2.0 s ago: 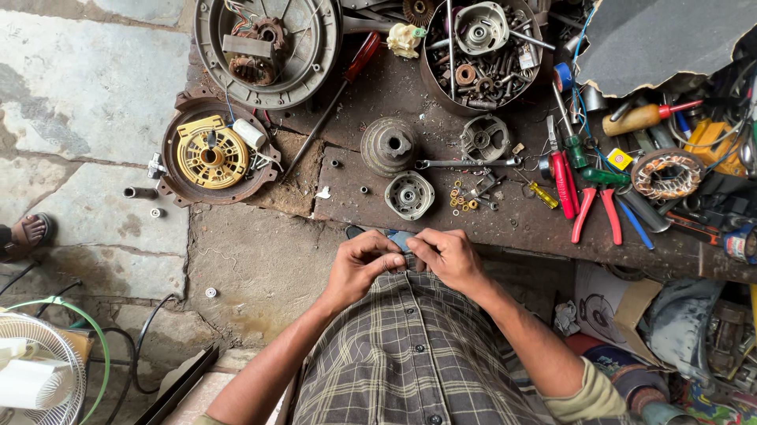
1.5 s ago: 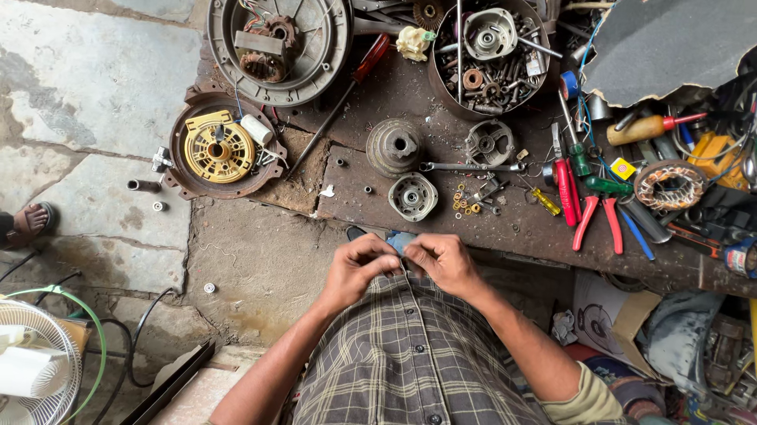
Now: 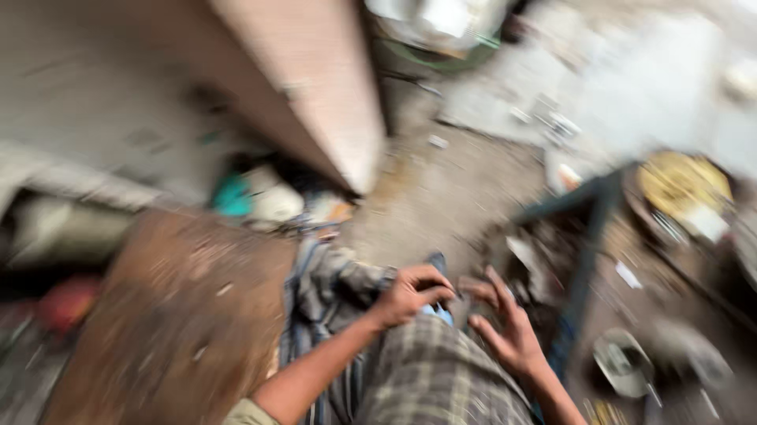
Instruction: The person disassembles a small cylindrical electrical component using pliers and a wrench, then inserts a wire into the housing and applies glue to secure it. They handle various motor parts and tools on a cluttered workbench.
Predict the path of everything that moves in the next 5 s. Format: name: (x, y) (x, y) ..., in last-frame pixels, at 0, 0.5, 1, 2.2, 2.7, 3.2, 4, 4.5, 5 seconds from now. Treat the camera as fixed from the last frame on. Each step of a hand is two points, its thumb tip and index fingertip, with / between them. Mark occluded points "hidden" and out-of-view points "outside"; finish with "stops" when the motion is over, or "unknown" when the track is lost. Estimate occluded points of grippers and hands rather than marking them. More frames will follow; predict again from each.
silver motor end housing: (622, 361) hidden hidden (605, 283) (584, 277) (574, 269) (582, 278) (565, 268) (558, 268)
small yellow screwdriver: hidden hidden hidden (542, 393) (574, 307) hidden hidden hidden hidden
left hand: (449, 293)/(450, 292) (98, 234)/(93, 236) outside (519, 278)/(554, 260) (515, 286)/(548, 261) (509, 284)/(547, 267) (505, 272)/(543, 271) (501, 275)/(536, 271) (500, 273)/(537, 273)
right hand: (473, 309)/(489, 266) (506, 287)/(502, 270) (444, 257)/(443, 248) (501, 388)/(519, 396) (531, 317)/(546, 318) (537, 286)/(546, 287) (528, 289)/(539, 288) (533, 282)/(535, 280) (544, 273)/(548, 272)

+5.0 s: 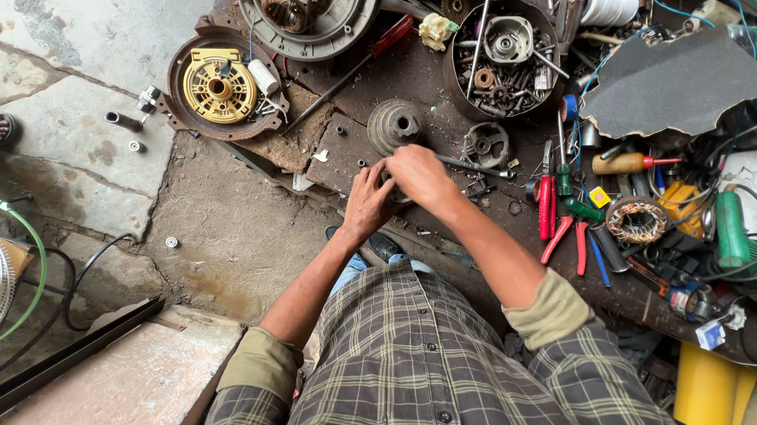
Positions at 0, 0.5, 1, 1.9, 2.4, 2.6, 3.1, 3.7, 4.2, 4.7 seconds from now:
silver motor end housing: (396, 187) (409, 178) (406, 178) (410, 184) (406, 182) (407, 183) (407, 183) (407, 183) (406, 184) (477, 198)
small yellow screwdriver: hidden (499, 197) hidden hidden hidden hidden hidden hidden (478, 173) hidden
left hand: (399, 206)/(398, 177) (402, 203)/(399, 172) (402, 204)/(400, 169) (403, 209)/(406, 176) (401, 210)/(406, 175) (399, 210)/(407, 174) (398, 211)/(406, 176) (398, 210)/(403, 176) (400, 209)/(401, 177) (475, 231)/(469, 192)
right hand: (398, 171)/(396, 167) (495, 197)/(499, 185) (421, 185)/(421, 176) (406, 178)/(405, 166) (414, 180)/(413, 172) (420, 187)/(416, 175) (422, 192)/(418, 180) (424, 195)/(417, 184) (481, 178)/(482, 166) (517, 195)/(485, 186)

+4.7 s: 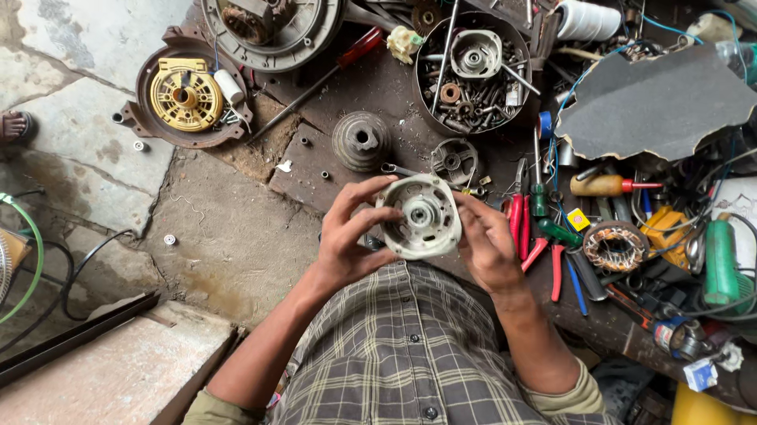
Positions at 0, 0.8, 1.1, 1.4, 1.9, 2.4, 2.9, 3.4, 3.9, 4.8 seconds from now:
silver motor end housing: (420, 216) (444, 232) (425, 221) (410, 223) (379, 212) (378, 185) (392, 196) stops
copper-wound stator with grey cable: (248, 18) (248, 18) (248, 18) (248, 18) (248, 18) (251, 2) (264, 63) (382, 221) (443, 163) (418, 151)
left hand: (411, 251)/(401, 212) (437, 265)/(422, 226) (411, 254)/(409, 213) (396, 244)/(382, 200) (296, 101)/(281, 82) (265, 11)/outside (299, 78)/(262, 57) (403, 240)/(385, 184) (448, 186)/(450, 132) (361, 218)/(369, 219)
right hand: (469, 215)/(445, 202) (505, 233)/(462, 210) (473, 209)/(441, 209) (435, 221)/(424, 208) (395, 199)/(396, 198) (403, 181)/(397, 182) (399, 162)/(396, 154) (531, 31)/(516, 42) outside/(708, 72) (411, 254)/(407, 224)

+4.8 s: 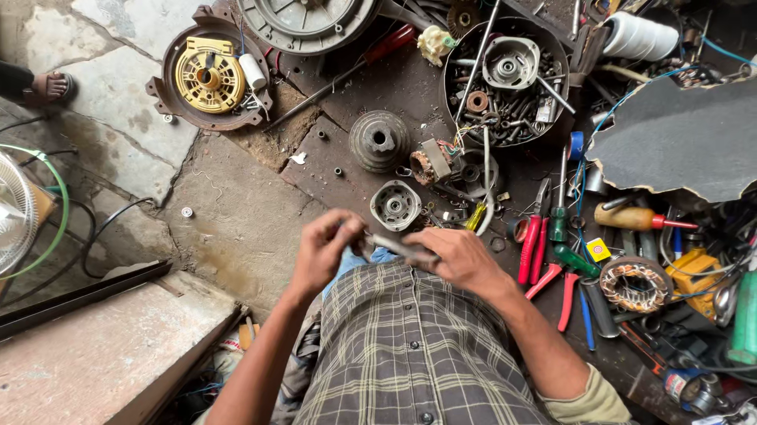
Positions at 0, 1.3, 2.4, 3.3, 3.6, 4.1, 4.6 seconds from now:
silver motor end housing: (395, 205) (388, 205) (381, 212) (384, 207) stops
left hand: (361, 224)/(369, 226) (386, 240)/(374, 215) (381, 241)/(368, 225) (377, 235)/(368, 213) (383, 241)/(383, 227) (378, 244)/(376, 221) (376, 234)/(375, 246)
right hand: (407, 267)/(409, 236) (393, 218)/(394, 212) (387, 229)/(389, 223) (396, 229)/(391, 222) (398, 235)/(391, 228) (394, 235)/(391, 230) (391, 242)/(391, 234)

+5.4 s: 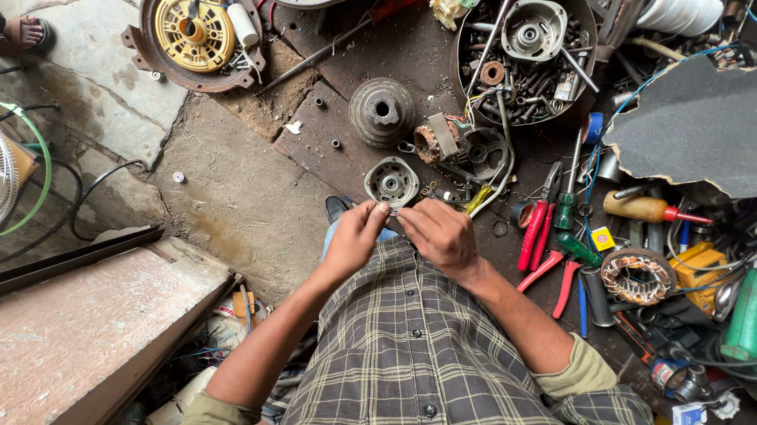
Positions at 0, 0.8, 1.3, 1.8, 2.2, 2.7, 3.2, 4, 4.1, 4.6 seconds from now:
silver motor end housing: (392, 183) (392, 183) (392, 183) (392, 183) (389, 182) (384, 189) (384, 189) (387, 198) (392, 208) (420, 220)
left hand: (386, 206)/(385, 223) (390, 219)/(387, 228) (383, 239)/(387, 231) (383, 216)/(387, 234) (383, 214)/(373, 185) (375, 213)/(367, 200) (376, 213)/(370, 201) (389, 221)/(386, 201) (401, 216)/(396, 196) (426, 215)/(425, 204)
right hand: (402, 219)/(402, 209) (399, 229)/(398, 219) (403, 233)/(395, 225) (404, 224)/(395, 216) (394, 194)/(393, 187) (386, 209)/(386, 202) (388, 208)/(386, 204) (405, 204)/(402, 195) (416, 202)/(413, 190) (434, 209)/(434, 192)

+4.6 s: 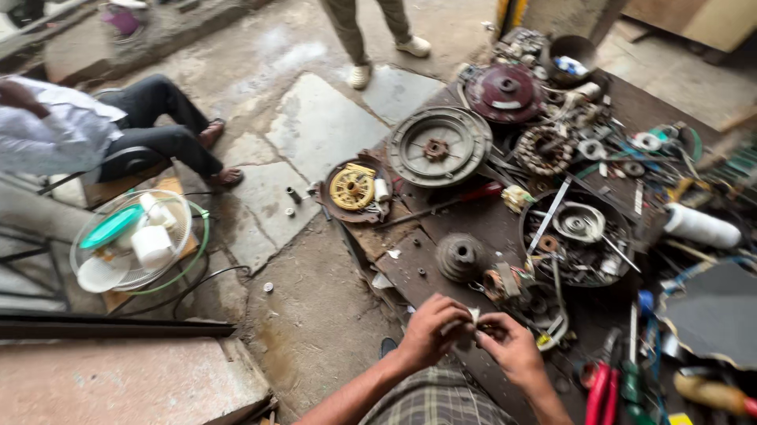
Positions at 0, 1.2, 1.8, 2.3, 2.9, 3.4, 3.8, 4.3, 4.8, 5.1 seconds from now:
silver motor end housing: (464, 327) (448, 299) (429, 287) (398, 282) (400, 288) (374, 298) (340, 286) (317, 288) (324, 279) (345, 287)
copper-wound stator with grey cable: (505, 282) (505, 282) (505, 282) (505, 282) (505, 282) (505, 282) (470, 277) (435, 312) stops
left hand: (469, 327)/(468, 317) (426, 287)/(448, 275) (398, 268)/(421, 257) (368, 264)/(389, 251) (372, 270)/(388, 256) (336, 281)/(360, 267) (298, 274)/(325, 257) (281, 272)/(308, 257) (294, 260)/(321, 250) (323, 265)/(351, 258)
right hand: (479, 336)/(478, 321) (444, 304)/(448, 296) (438, 311)/(440, 294) (443, 299)/(441, 284) (430, 294)/(431, 283) (473, 271)/(508, 241) (454, 297)/(476, 251) (398, 314)/(409, 272) (345, 295)/(344, 283) (343, 287)/(344, 277)

